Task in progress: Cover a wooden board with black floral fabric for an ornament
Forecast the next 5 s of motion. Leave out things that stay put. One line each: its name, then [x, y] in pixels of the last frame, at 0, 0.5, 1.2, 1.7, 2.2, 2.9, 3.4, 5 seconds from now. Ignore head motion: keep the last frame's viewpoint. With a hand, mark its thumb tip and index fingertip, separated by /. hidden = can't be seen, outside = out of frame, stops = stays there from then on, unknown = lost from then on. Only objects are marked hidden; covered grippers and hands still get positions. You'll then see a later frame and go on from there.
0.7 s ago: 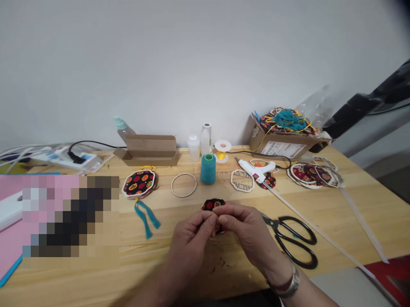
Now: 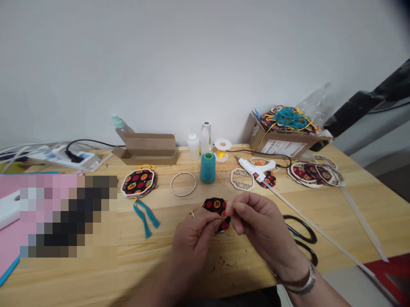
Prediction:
needle with teal thread: [226, 215] [220, 214] [215, 232] [209, 223] [208, 223] [211, 213] [206, 210] [201, 219]
left hand: [219, 221]/[228, 226] [210, 219]/[216, 235] [219, 223]/[223, 234] [211, 211]/[213, 219] [211, 210]/[212, 216] [211, 210]/[211, 223] [209, 209]/[209, 218] [203, 218]/[204, 228]
right hand: [234, 204]/[235, 212] [238, 196]/[241, 202] [218, 268]/[211, 288] outside outside [235, 185]/[231, 194] [250, 137]/[243, 147] [249, 156]/[264, 163]

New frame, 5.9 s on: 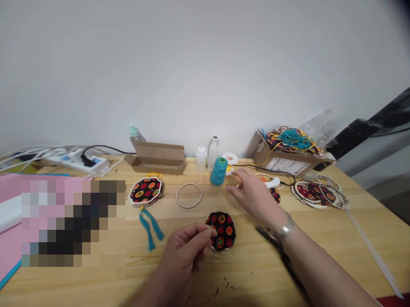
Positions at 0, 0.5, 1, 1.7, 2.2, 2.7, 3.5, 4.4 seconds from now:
black scissors: [280, 250] [286, 248] [288, 254] [267, 278] [266, 282] [266, 281] [264, 278] [291, 261]
needle with teal thread: [213, 230] [215, 229] [217, 233] [210, 233] [218, 240] [219, 244] [220, 245] [210, 241]
left hand: [216, 229]/[214, 238] [217, 230]/[217, 234] [218, 234]/[218, 240] [211, 233]/[213, 241] [218, 240]/[221, 251] [222, 244]/[224, 257] [223, 246]/[224, 256] [201, 220]/[213, 231]
right hand: [229, 187]/[229, 183] [295, 260]/[285, 243] [303, 262]/[289, 247] [260, 305]/[255, 296] [244, 287]/[257, 298] [241, 283]/[261, 295] [241, 285]/[261, 294] [301, 273]/[299, 273]

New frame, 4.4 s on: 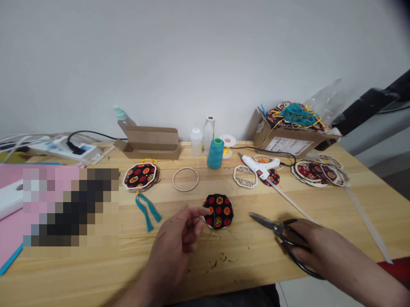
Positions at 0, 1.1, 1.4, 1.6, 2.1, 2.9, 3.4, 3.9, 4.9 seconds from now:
black scissors: [286, 236] [299, 234] stops
needle with teal thread: [204, 222] [216, 224] [218, 224] [219, 221] [213, 215] [213, 221] [215, 213] [185, 199] [198, 205]
left hand: [194, 202]/[208, 212] [216, 223]/[220, 211] [221, 226]/[227, 229] [219, 224]/[221, 237] [213, 215]/[211, 224] [212, 211]/[218, 220] [213, 212]/[214, 226] [190, 203]/[186, 212] [205, 210]/[199, 221]
right hand: [295, 247]/[293, 246] [219, 220]/[220, 227] [219, 220]/[221, 231] [226, 210]/[225, 216] [238, 199]/[233, 203] [228, 226]/[221, 235] [243, 202]/[239, 206] [257, 189]/[254, 192] [231, 236]/[226, 243]

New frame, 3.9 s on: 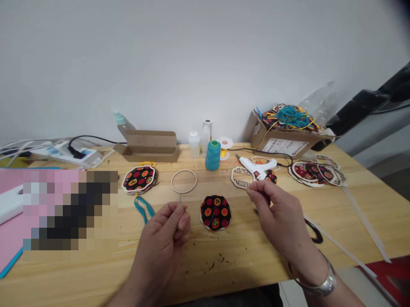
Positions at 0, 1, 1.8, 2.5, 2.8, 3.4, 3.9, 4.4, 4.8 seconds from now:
needle with teal thread: [181, 200] [195, 206] [216, 225] [217, 212] [208, 225] [213, 218] [213, 218] [216, 217] [215, 224]
left hand: [187, 204]/[183, 213] [201, 211]/[195, 221] [217, 228]/[215, 246] [207, 214]/[209, 218] [211, 216]/[211, 224] [216, 221]/[215, 235] [217, 221]/[214, 239] [215, 219]/[213, 235] [219, 225]/[216, 245]
right hand: [252, 190]/[249, 192] [228, 236]/[223, 244] [217, 219]/[218, 225] [229, 213]/[228, 219] [212, 237]/[212, 244] [216, 215]/[216, 221] [214, 214]/[216, 223] [222, 208]/[214, 216] [214, 222]/[218, 227]

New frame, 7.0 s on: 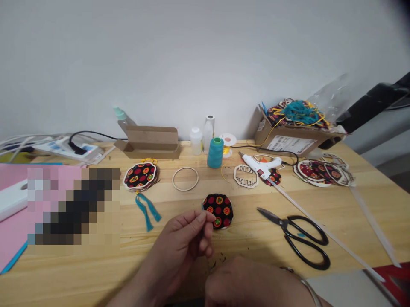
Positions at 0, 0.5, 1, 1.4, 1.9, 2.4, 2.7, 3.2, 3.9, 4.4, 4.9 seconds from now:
black scissors: [296, 234] [296, 234] [296, 234] [296, 234] [296, 234] [286, 228] [284, 228] [267, 261] [260, 260] [259, 258] [257, 256]
needle with teal thread: [207, 230] [217, 221] [214, 226] [216, 220] [204, 255] [205, 254] [205, 254] [206, 255] [211, 254] stops
left hand: [209, 215]/[215, 220] [212, 218]/[218, 230] [218, 231]/[214, 254] [216, 222]/[222, 229] [210, 214]/[215, 214] [209, 213]/[213, 211] [213, 214]/[216, 211] [213, 219]/[218, 217] [216, 225]/[223, 225] [216, 225]/[221, 219] [214, 221]/[219, 219]
right hand: outside [229, 220]/[224, 232] [214, 220]/[218, 227] [217, 215]/[219, 221] [274, 218]/[271, 213] [303, 238]/[291, 222] [299, 241]/[293, 226] [266, 283]/[251, 261] [239, 272]/[249, 273] [237, 267]/[250, 272] [239, 267]/[245, 273]

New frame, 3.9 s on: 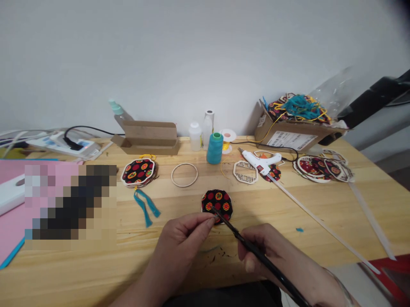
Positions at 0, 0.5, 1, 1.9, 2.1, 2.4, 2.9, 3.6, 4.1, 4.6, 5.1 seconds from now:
black scissors: [259, 255] [259, 253] [256, 251] [279, 215] [287, 219] [287, 219] [287, 219] [287, 219] [276, 206] [296, 209] [296, 209]
needle with teal thread: [210, 249] [210, 249] [210, 249] [207, 250] [208, 250] [205, 227] [209, 218] [206, 250] [207, 249] [204, 250] [202, 248]
left hand: [215, 220]/[223, 221] [215, 221]/[220, 215] [213, 217]/[218, 214] [183, 198]/[209, 204] [187, 201]/[215, 203] [191, 207]/[213, 205] [201, 211]/[214, 206] [208, 215]/[214, 218] [209, 209]/[213, 216] [198, 203]/[204, 204] [193, 206]/[197, 207]
right hand: [238, 266]/[248, 267] [236, 262]/[249, 267] [238, 262]/[244, 267] [279, 219]/[276, 213] [234, 228]/[228, 220] [204, 228]/[202, 225] [212, 217]/[213, 223] [260, 208]/[256, 206] [279, 215]/[276, 208] [255, 205]/[251, 202] [209, 203]/[210, 204]

